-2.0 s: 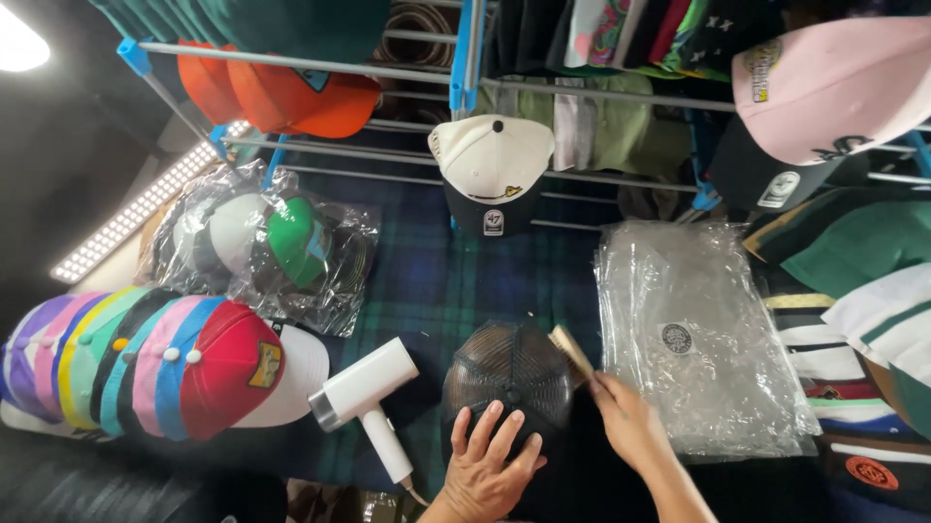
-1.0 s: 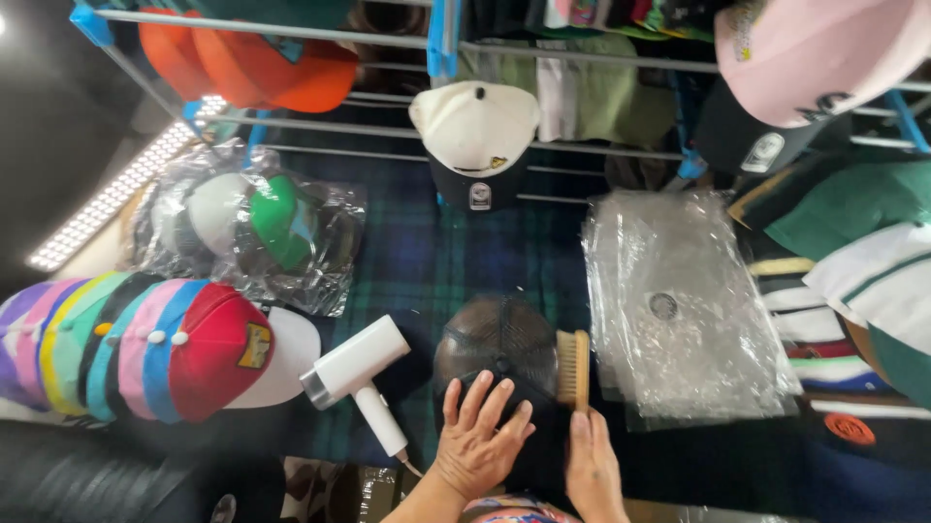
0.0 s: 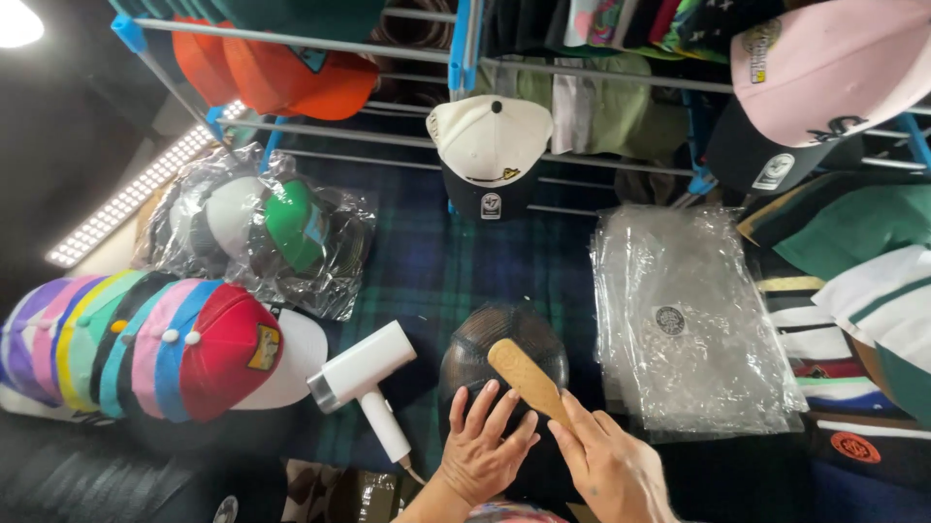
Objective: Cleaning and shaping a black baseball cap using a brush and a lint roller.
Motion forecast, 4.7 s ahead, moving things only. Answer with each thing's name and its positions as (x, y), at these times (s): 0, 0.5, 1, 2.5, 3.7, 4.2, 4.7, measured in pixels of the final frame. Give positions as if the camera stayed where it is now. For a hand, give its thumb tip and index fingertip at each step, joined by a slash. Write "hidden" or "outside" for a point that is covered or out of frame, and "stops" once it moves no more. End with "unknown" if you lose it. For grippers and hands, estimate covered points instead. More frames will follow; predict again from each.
black mesh baseball cap: (503, 366) (505, 370) (507, 366) (506, 400) (502, 388) (507, 373) (507, 375)
wooden brush: (528, 379) (577, 403) (578, 380) (518, 328) (420, 406) (532, 369) (496, 392)
left hand: (537, 435)/(534, 417) (536, 433)/(535, 420) (537, 432)/(536, 419) (486, 341)/(490, 318) (411, 444)/(412, 428) (485, 399)/(502, 364) (467, 440)/(449, 401)
right hand: (556, 431)/(566, 391) (588, 436)/(578, 440) (587, 397)/(584, 422) (513, 428)/(510, 405) (512, 424)/(506, 407) (520, 429)/(519, 420) (535, 426)/(538, 415)

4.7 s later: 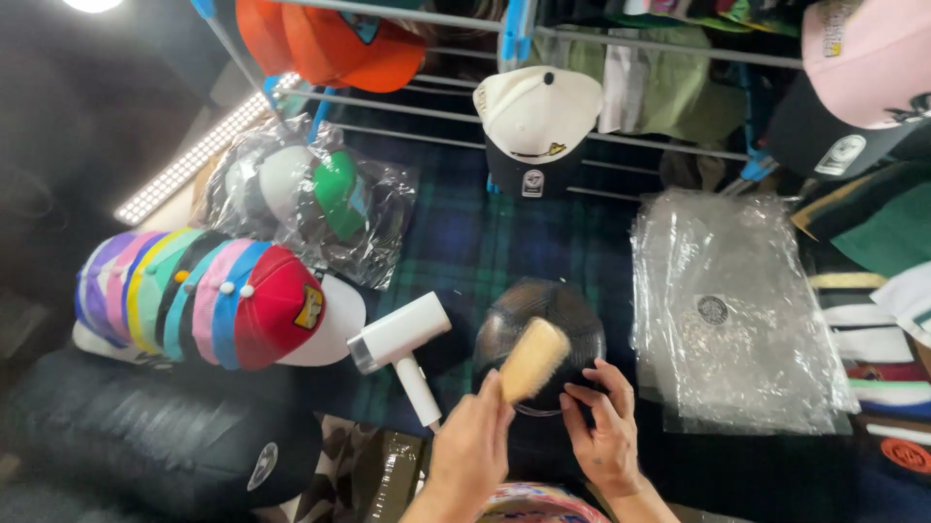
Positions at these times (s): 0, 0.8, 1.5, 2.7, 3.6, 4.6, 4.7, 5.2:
black mesh baseball cap: (541, 349) (538, 364) (539, 362) (577, 256) (526, 405) (549, 405) (544, 410) (553, 402)
wooden brush: (531, 362) (596, 450) (613, 398) (613, 398) (623, 415) (521, 369) (548, 331) (498, 403)
round wooden hat block: (540, 312) (540, 312) (540, 312) (584, 211) (565, 244) stops
left hand: (500, 406)/(484, 368) (581, 496)/(587, 483) (473, 366)/(466, 350) (515, 253)/(509, 229) (459, 392)/(461, 388) (497, 426)/(490, 423) (502, 430)/(496, 424) (501, 434)/(494, 425)
right hand: (568, 398)/(572, 387) (587, 481)/(598, 443) (619, 387)/(617, 369) (630, 277)/(630, 251) (623, 458)/(646, 436) (549, 395)/(561, 413) (558, 366)/(560, 386) (530, 428)/(541, 437)

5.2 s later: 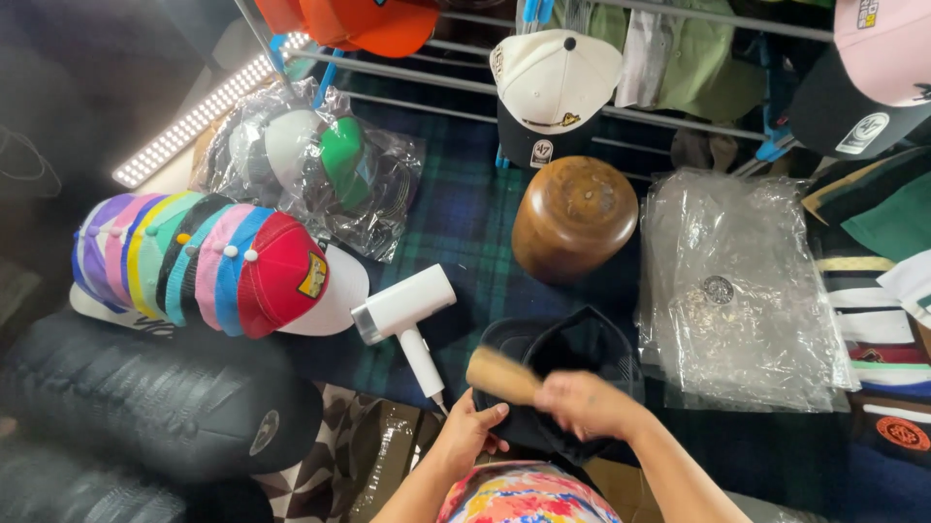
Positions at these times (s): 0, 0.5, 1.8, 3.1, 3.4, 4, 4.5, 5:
wooden brush: (505, 376) (503, 381) (531, 346) (526, 347) (522, 359) (507, 377) (552, 316) (549, 324)
right hand: (537, 401)/(547, 410) (535, 411)/(546, 419) (552, 378)/(566, 394) (548, 383)/(554, 393) (548, 394)/(558, 406) (537, 407)/(547, 415) (560, 350)/(572, 375) (565, 359)/(564, 377)

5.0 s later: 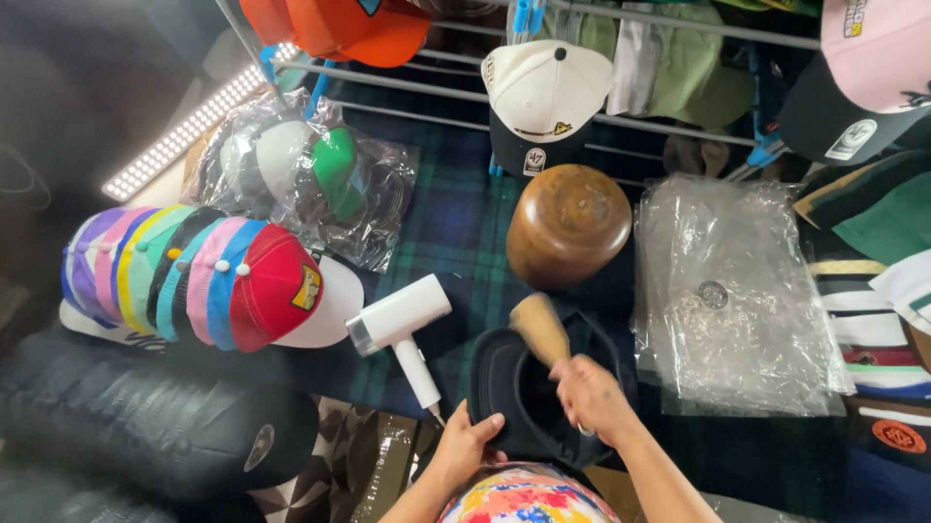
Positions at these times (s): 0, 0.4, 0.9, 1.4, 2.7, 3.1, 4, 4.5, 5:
wooden brush: (541, 328) (513, 341) (538, 314) (502, 398) (556, 325) (488, 416) (486, 398) (533, 332) (539, 324)
right hand: (557, 364)/(557, 382) (534, 378)/(541, 390) (554, 347)/(561, 367) (536, 420)/(551, 427) (560, 360)/(566, 381) (525, 408)/(541, 420) (520, 424)/(534, 429) (546, 369)/(552, 387) (556, 359)/(559, 376)

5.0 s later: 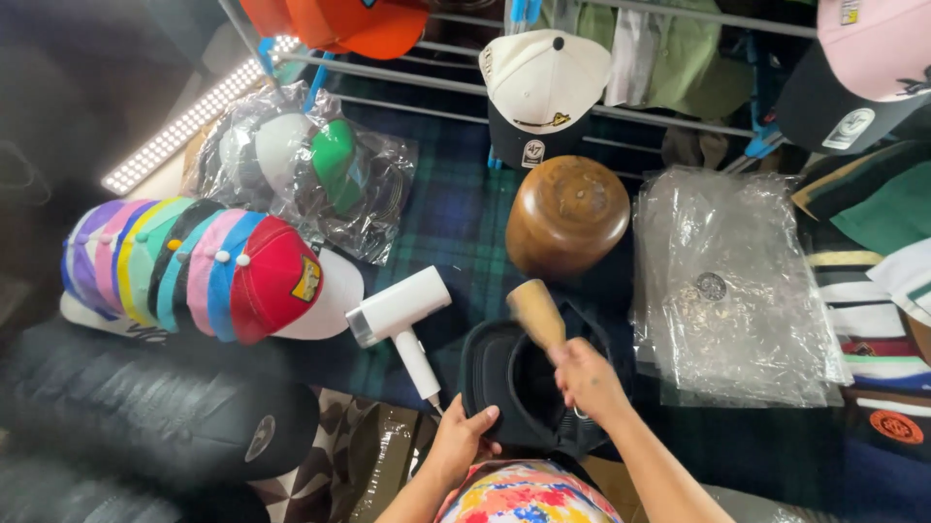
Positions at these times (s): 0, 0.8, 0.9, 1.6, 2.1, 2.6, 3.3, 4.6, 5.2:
black mesh baseball cap: (534, 381) (537, 374) (532, 333) (517, 336) (517, 334) (519, 332) (519, 333) (525, 335) (528, 335)
wooden brush: (537, 315) (547, 311) (579, 312) (551, 381) (550, 401) (580, 371) (572, 392) (570, 388) (541, 426)
left hand: (495, 409)/(488, 403) (509, 352)/(496, 348) (488, 335)/(481, 338) (494, 372)/(500, 369) (490, 367)/(498, 363) (495, 367)/(498, 362) (494, 366)/(499, 360) (498, 371)/(502, 365) (501, 367)/(504, 373)
right hand: (554, 349)/(557, 367) (564, 351)/(572, 371) (599, 357)/(588, 365) (582, 413)/(581, 429) (571, 436)/(581, 452) (593, 410)/(590, 421) (596, 427)/(601, 447) (587, 431)/(592, 445) (570, 457)/(576, 467)

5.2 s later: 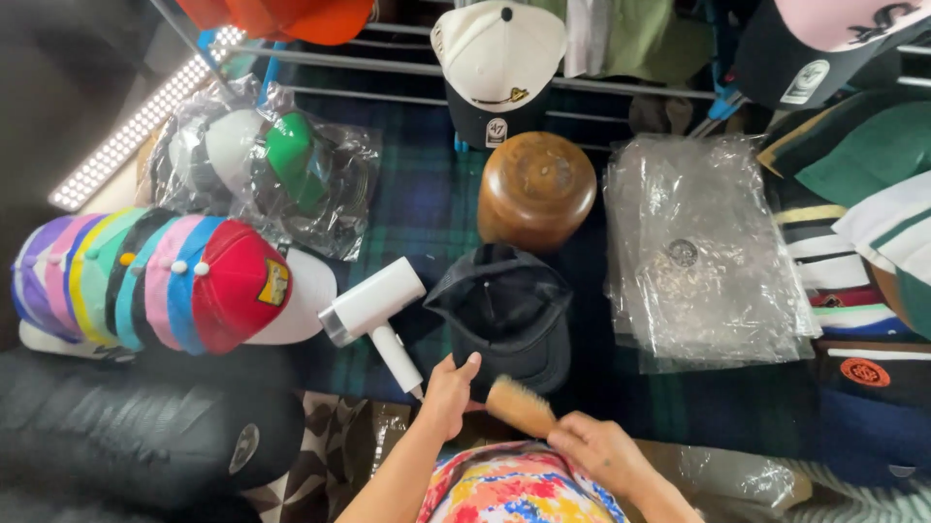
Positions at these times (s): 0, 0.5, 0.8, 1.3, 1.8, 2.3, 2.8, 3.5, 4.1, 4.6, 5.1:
black mesh baseball cap: (502, 320) (505, 324) (503, 321) (518, 338) (519, 341) (509, 344) (514, 335) (503, 329) (506, 350) (517, 342) (503, 347)
wooden brush: (522, 408) (569, 351) (543, 377) (530, 326) (545, 341) (513, 352) (502, 361) (505, 352) (516, 337) (542, 306) (511, 361)
left hand: (477, 354)/(481, 359) (480, 357)/(488, 354) (479, 355)/(485, 355) (493, 378)/(496, 364) (492, 385)/(494, 376) (483, 383)/(485, 374) (481, 381)/(483, 369) (469, 370)/(451, 358) (468, 362)/(448, 349) (466, 366)/(444, 355) (463, 375)/(443, 361)
right hand: (552, 436)/(559, 445) (582, 388)/(583, 409) (566, 414)/(571, 427) (554, 362)/(554, 346) (569, 366)/(568, 364) (549, 380)/(522, 355) (531, 375)/(524, 363) (546, 378)/(537, 366) (541, 372)/(527, 352) (557, 337)/(554, 318) (535, 376)/(528, 367)

